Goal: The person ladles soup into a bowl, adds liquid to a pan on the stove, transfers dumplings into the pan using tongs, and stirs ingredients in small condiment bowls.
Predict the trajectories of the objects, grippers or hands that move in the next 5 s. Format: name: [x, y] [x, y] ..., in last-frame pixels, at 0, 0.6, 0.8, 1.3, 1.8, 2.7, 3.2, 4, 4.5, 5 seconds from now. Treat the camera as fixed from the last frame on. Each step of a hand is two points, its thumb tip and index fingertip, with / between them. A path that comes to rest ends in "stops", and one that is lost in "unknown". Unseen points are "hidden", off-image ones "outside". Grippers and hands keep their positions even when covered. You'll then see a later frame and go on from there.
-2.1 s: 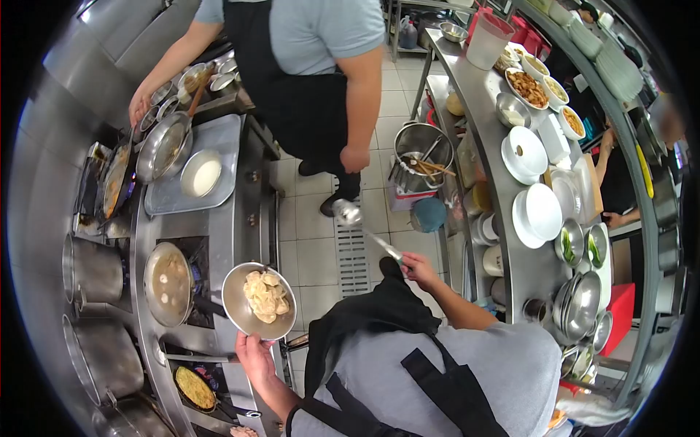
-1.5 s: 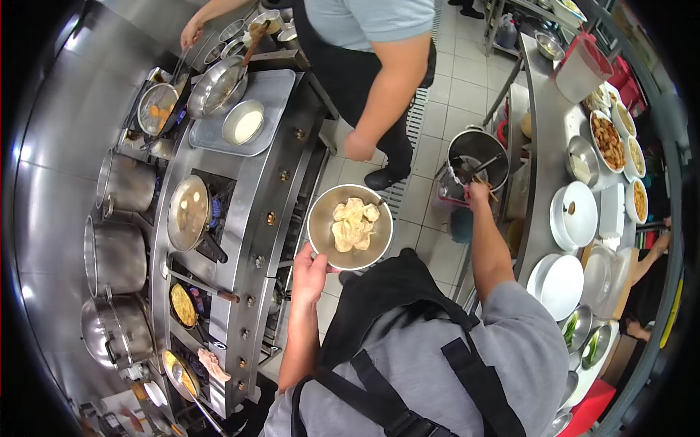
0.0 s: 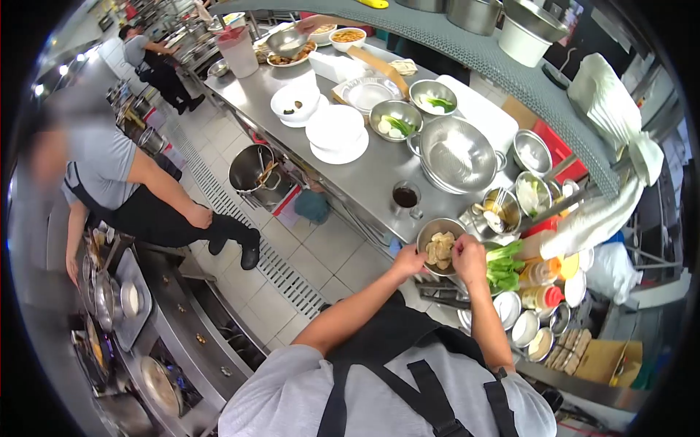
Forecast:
steel bowl of pale food pieces: [442, 247] [446, 232] stops
long ladle with wooden handle: [208, 426] [208, 426] [208, 426] [208, 426] [208, 426] [208, 426] [201, 434] [134, 377] [134, 363] [177, 294]
steel pan with black handle: [162, 387] [162, 387] [162, 387] [162, 387] [162, 387] [162, 387] [162, 387] [160, 386] [166, 385] [179, 327]
left hand: [424, 254]/[427, 252] [325, 314]/[325, 311] [298, 327]/[301, 323] [280, 354]/[281, 353] [262, 294]/[265, 297] [278, 369]/[279, 367] [253, 400]/[251, 395] [177, 380]/[183, 381] [197, 401]/[203, 406] [227, 387]/[232, 388]
right hand: [457, 247]/[459, 245] [396, 258]/[388, 250] [336, 294]/[333, 289] [292, 220]/[308, 190] [292, 79]/[323, 79] [192, 329]/[195, 330] [221, 419]/[212, 417] [147, 367]/[148, 361] [150, 358]/[147, 353] [212, 302]/[206, 291]

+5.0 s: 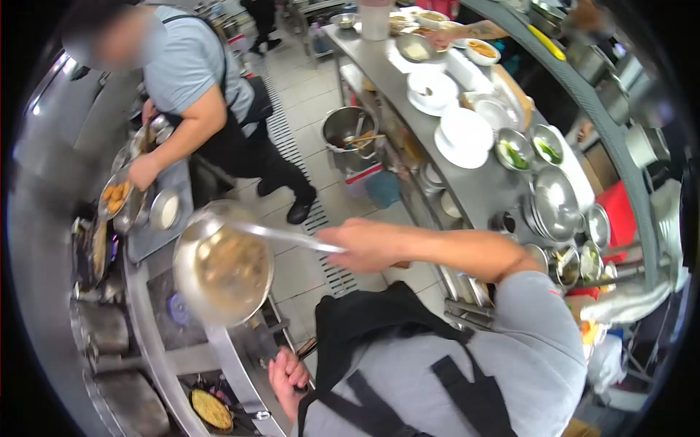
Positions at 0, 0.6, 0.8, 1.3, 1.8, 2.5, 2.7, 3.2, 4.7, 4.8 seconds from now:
long ladle with wooden handle: [287, 236] [420, 171] [415, 158] [412, 100] [495, 67] [542, 84] [549, 95] [539, 118] [550, 109] [550, 110]
steel pan with black handle: [224, 263] [342, 179] [359, 160] [380, 124] [412, 101] [420, 100] [416, 99] [419, 97] [431, 88] [431, 89]
left hand: [278, 354]/[285, 357] [359, 274]/[359, 281] [362, 247]/[358, 255] [367, 195]/[360, 203] [406, 164]/[399, 174] [423, 157]/[417, 164] [421, 155]/[419, 163] [424, 153]/[420, 161] [434, 146]/[425, 147] [434, 146]/[425, 148]
right hand: [336, 261]/[326, 244] [455, 218]/[456, 225] [447, 216]/[445, 220] [447, 168]/[429, 176] [504, 138]/[487, 145] [554, 151]/[535, 151] [557, 157]/[541, 159] [532, 172]/[529, 179] [543, 182]/[534, 172] [543, 182]/[534, 172]

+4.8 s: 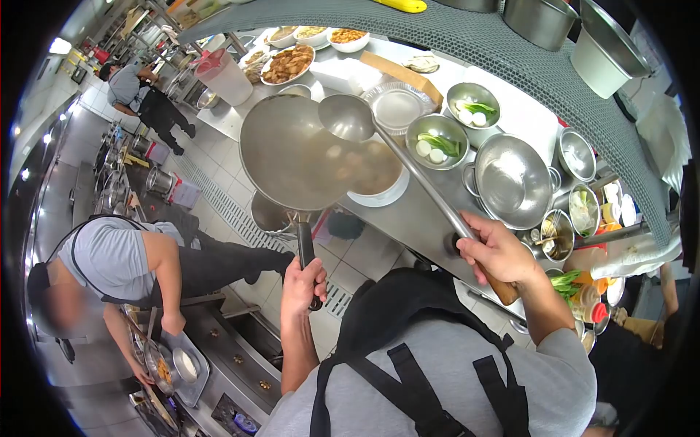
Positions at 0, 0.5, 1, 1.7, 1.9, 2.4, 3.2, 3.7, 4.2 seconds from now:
long ladle with wooden handle: [416, 175] [417, 175] [416, 171] [409, 179] [408, 182] [398, 191] [297, 258] [283, 371] outside
steel pan with black handle: [300, 153] [300, 143] [295, 143] [297, 142] [300, 141] [304, 128] [235, 285] [243, 386] outside
left hand: [320, 259]/[313, 265] [322, 257]/[318, 259] [321, 256]/[317, 259] [321, 259]/[316, 262] [321, 259]/[317, 261] [324, 258]/[315, 258] [329, 360]/[330, 359] [341, 412]/[344, 409] outside
right hand: [463, 245]/[449, 224] [462, 244]/[452, 215] [463, 244]/[452, 212] [456, 256]/[447, 222] [455, 260]/[448, 224] [443, 273]/[443, 234] [399, 300]/[373, 266] [357, 364]/[328, 352] outside

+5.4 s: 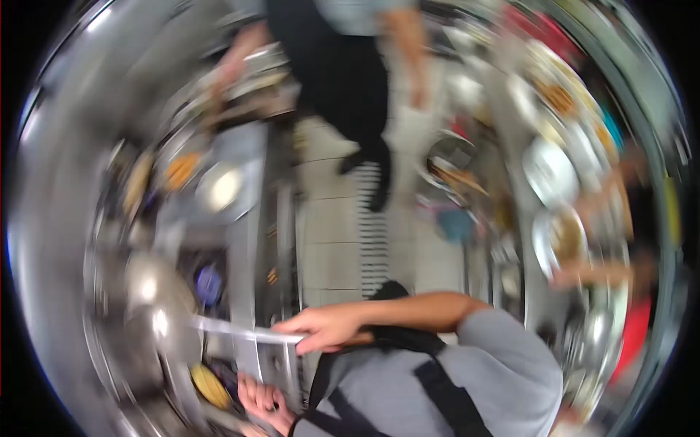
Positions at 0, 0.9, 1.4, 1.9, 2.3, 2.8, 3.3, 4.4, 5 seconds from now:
long ladle with wooden handle: [235, 331] [78, 302] [73, 294] [66, 296] [92, 303] [130, 303] [78, 290] [69, 290] [82, 289]
steel pan with black handle: [159, 306] [113, 360] [103, 344] [105, 328] [108, 321] [112, 320] [108, 316] [105, 324] [113, 312]
left hand: [238, 384]/[246, 391] [164, 397]/[167, 395] [146, 374]/[150, 374] [141, 344]/[144, 348] [142, 334]/[145, 336] [152, 349]/[155, 352] [150, 356]/[152, 354] [142, 348]/[146, 353] [145, 325]/[148, 327]
right hand: [306, 354]/[273, 341] [79, 302]/[79, 302] [55, 275]/[61, 283] [48, 276]/[56, 283] [83, 289]/[88, 292] [142, 311]/[139, 295] [84, 292]/[89, 289] [52, 277]/[67, 281] [71, 273]/[84, 280]

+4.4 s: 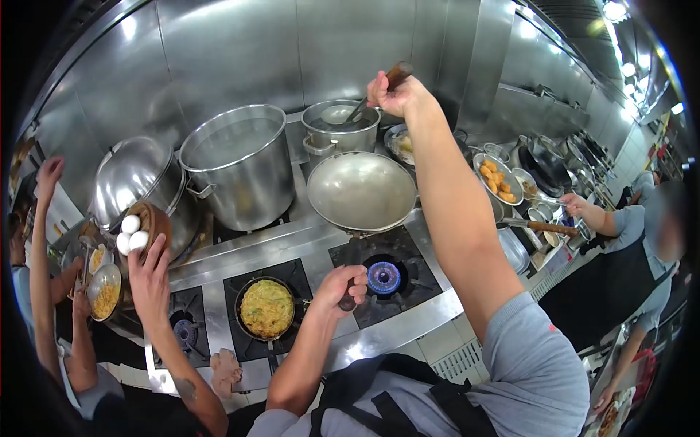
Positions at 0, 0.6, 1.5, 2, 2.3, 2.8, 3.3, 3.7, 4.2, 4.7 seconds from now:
long ladle with wooden handle: [362, 106] [446, 176] [473, 253] [414, 159] [357, 120] [349, 118] [361, 101] [413, 138] [440, 265] [455, 289]
steel pan with black handle: [361, 191] [381, 200] [381, 216] [368, 212] [358, 214] [354, 211] [360, 202] [371, 204] [374, 227] [381, 231]
left hand: [361, 267]/[358, 275] [395, 266]/[394, 270] [379, 292]/[385, 295] [369, 293]/[370, 298] [362, 295]/[360, 301] [356, 289]/[357, 293] [364, 272]/[367, 277] [377, 270]/[374, 276] [378, 296]/[378, 301] [368, 308]/[373, 312]
right hand: [381, 74]/[368, 99] [470, 156]/[449, 173] [476, 300]/[472, 266] [445, 175]/[444, 182] [355, 123]/[360, 128] [359, 91]/[351, 108] [385, 72]/[372, 98] [443, 121]/[417, 137] [464, 276]/[460, 260] [446, 347]/[451, 315]

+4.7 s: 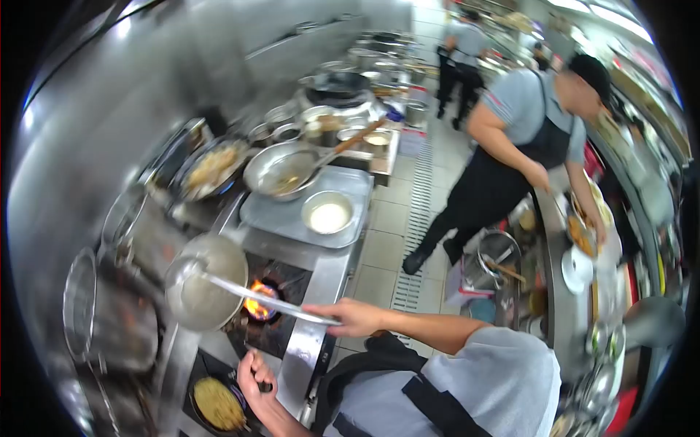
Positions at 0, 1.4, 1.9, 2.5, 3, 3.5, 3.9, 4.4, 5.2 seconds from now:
long ladle with wooden handle: [262, 298] [113, 212] [156, 226] [284, 296] [291, 308] [320, 316] [406, 351] hidden hidden
steel pan with black handle: [207, 282] [199, 294] [216, 285] [246, 297] [246, 298] [262, 298] [262, 298] hidden hidden
left hand: [245, 354]/[251, 354] [254, 357]/[258, 364] [270, 342]/[275, 350] [300, 339]/[304, 340] [309, 337]/[312, 341] [307, 354]/[331, 350] [362, 352]/[367, 359] [506, 372]/[501, 374] [548, 417]/[545, 416]
right hand: [331, 331]/[304, 305] [116, 173]/[118, 178] [172, 179]/[179, 185] [321, 296]/[309, 284] [341, 322]/[318, 301] [342, 324]/[327, 311] [475, 355]/[474, 343] [597, 431]/[597, 428] [558, 431]/[559, 429]

